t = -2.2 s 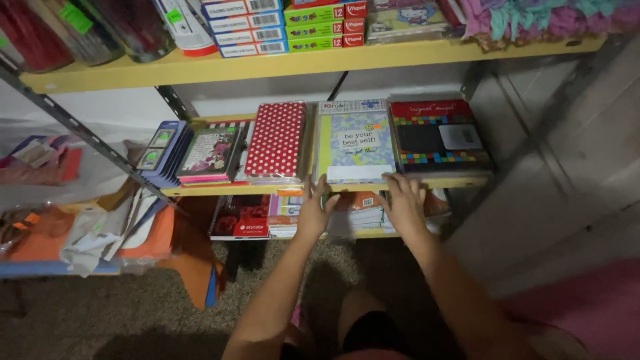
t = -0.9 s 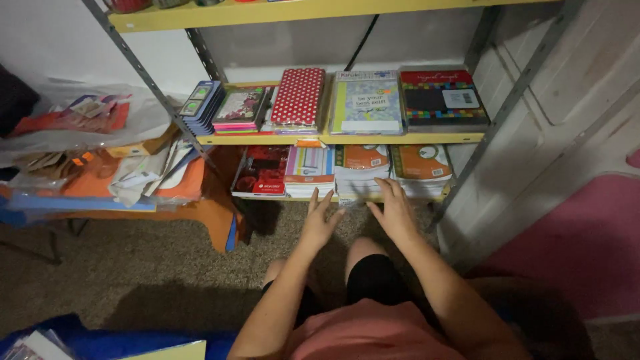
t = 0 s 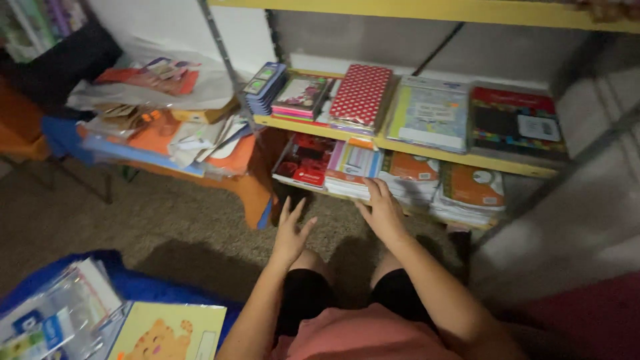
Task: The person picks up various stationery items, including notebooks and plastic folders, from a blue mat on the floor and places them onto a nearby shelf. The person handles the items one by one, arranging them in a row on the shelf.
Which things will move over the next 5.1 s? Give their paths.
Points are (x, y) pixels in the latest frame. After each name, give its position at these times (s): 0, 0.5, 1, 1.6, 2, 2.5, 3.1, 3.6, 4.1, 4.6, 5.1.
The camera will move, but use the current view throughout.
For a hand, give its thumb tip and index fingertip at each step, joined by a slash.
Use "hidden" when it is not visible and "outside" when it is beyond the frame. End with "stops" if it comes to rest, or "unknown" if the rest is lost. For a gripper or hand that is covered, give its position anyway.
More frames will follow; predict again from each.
yellow cat-print stationery pack: (165, 335) (165, 335) (165, 335) (165, 335) (165, 335) (70, 356) outside (136, 326) (217, 260) (280, 224) (315, 201)
left hand: (315, 216)/(304, 197) (219, 268)/(201, 253) outside/(100, 358) outside outside outside outside (156, 343)/(156, 344) (204, 273)/(203, 274) (250, 229)/(247, 229) (285, 206)/(278, 198)
right hand: (357, 202)/(364, 179) (277, 222)/(272, 196) (215, 282)/(197, 264) (204, 308)/(182, 291) (205, 311)/(188, 292) (214, 325)/(207, 302) (221, 319)/(219, 309) (249, 298)/(246, 285) (297, 262)/(296, 250) (342, 247)/(341, 235) (369, 236)/(368, 224)

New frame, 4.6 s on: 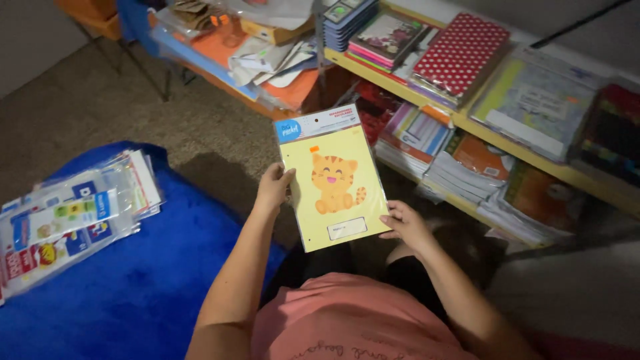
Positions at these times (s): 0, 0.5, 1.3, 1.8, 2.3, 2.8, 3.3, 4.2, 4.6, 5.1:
yellow cat-print stationery pack: (333, 178) (369, 164) (471, 164) (514, 146) (543, 104) (545, 91) (539, 92) (530, 93) stops
left hand: (294, 170)/(291, 169) (337, 158)/(331, 147) (420, 178)/(419, 163) (450, 157)/(452, 141) (476, 114)/(480, 92) (500, 92)/(510, 85) (485, 105)/(498, 93) (485, 122)/(499, 99) (462, 128)/(473, 117) (421, 150)/(433, 136)
right hand: (381, 217)/(383, 204) (413, 216)/(416, 202) (498, 227)/(504, 216) (541, 213)/(559, 199) (543, 164)/(575, 147) (547, 142)/(571, 126) (541, 141)/(556, 134) (533, 144)/(561, 129) (508, 163)/(538, 148) (475, 177)/(505, 156)

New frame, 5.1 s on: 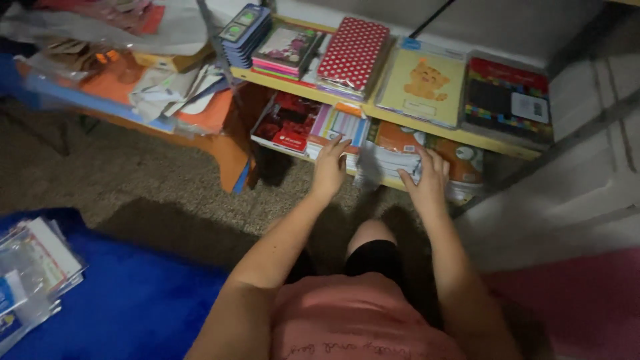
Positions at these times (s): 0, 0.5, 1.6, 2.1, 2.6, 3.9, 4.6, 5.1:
red-topped Luma sheet protector pack: (15, 295) (15, 295) (15, 295) (15, 295) outside outside outside outside
stack of plastic-wrapped stationery packs: (35, 272) (35, 272) (35, 272) (35, 272) outside outside outside outside
left hand: (344, 157)/(351, 141) (271, 181)/(271, 162) (68, 342)/(48, 334) (47, 354)/outside outside outside outside outside
right hand: (399, 172)/(417, 146) (329, 183)/(338, 154) (123, 277)/(100, 254) (91, 299)/(64, 279) (74, 315)/(71, 292) (155, 328)/(150, 294) (166, 358)/(144, 339) outside

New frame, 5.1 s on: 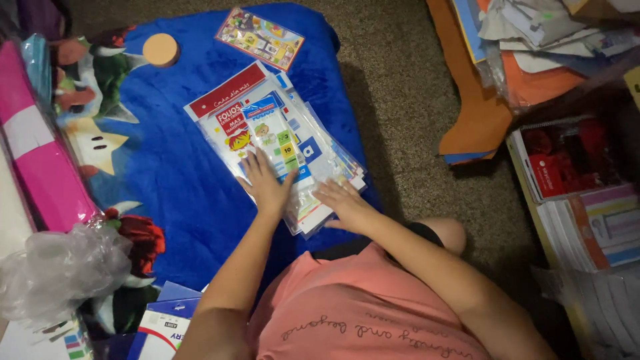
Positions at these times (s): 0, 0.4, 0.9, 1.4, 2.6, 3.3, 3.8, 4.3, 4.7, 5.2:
red-topped Luma sheet protector pack: (262, 143) (262, 143) (262, 143) (262, 143) (262, 138) (291, 143) (310, 144) (370, 132) (467, 144) outside
narrow Luma plastic sleeve pack: (275, 140) (273, 139) (268, 140) (180, 159) (180, 168) (180, 168) (180, 168) (180, 168) (180, 168) hidden
left hand: (297, 172)/(257, 148) (289, 173)/(257, 144) (268, 166)/(244, 145) (189, 182)/(161, 173) (241, 172)/(229, 166) (276, 169)/(268, 169) (287, 173)/(276, 169) (333, 160)/(322, 142) (407, 162)/(400, 140) (533, 215)/(540, 188)
right hand: (326, 225)/(313, 193) (330, 228)/(313, 196) (331, 224)/(316, 196) (331, 177)/(325, 160) (328, 157)/(333, 146) (335, 168)/(342, 163) (359, 169)/(362, 153) (407, 176)/(415, 159) (486, 207)/(500, 191) (603, 308)/(630, 299)

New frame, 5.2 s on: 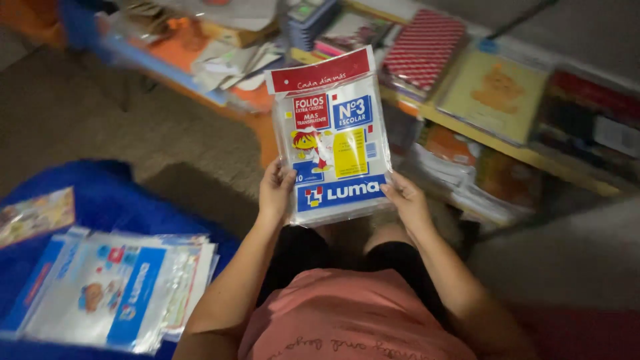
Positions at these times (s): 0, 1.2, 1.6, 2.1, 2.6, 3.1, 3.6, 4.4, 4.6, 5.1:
red-topped Luma sheet protector pack: (329, 137) (476, 143) (498, 108) (496, 82) (494, 84) (498, 82) (506, 80) (500, 76) stops
left hand: (297, 173)/(287, 155) (426, 150)/(425, 128) (453, 110)/(451, 91) (450, 77)/(459, 60) (451, 78)/(455, 58) (458, 81)/(472, 61) (491, 75)/(491, 70) (474, 136)/(470, 109) (463, 147)/(461, 116) (415, 165)/(409, 134)
right hand: (379, 186)/(386, 169) (503, 211)/(521, 198) (523, 170)/(543, 159) (530, 119)/(543, 105) (529, 116)/(530, 110) (526, 116)/(526, 118) (523, 127)/(536, 114) (496, 155)/(520, 136) (484, 161)/(508, 142) (445, 175)/(467, 152)

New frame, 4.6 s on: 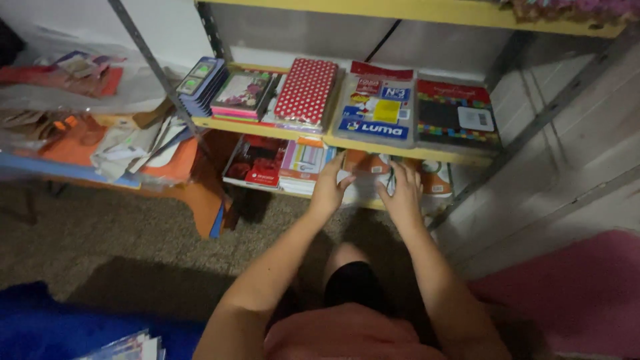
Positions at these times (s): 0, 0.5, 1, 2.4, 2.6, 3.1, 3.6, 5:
blue Luma sheet protector pack: outside outside outside outside outside outside outside (147, 276)
left hand: (356, 177)/(345, 152) (320, 206)/(306, 180) (229, 248)/(206, 227) outside outside outside outside (133, 321)/(105, 311)
right hand: (378, 184)/(390, 162) (350, 206)/(359, 181) (280, 224)/(279, 198) outside outside outside outside (216, 262)/(207, 248)

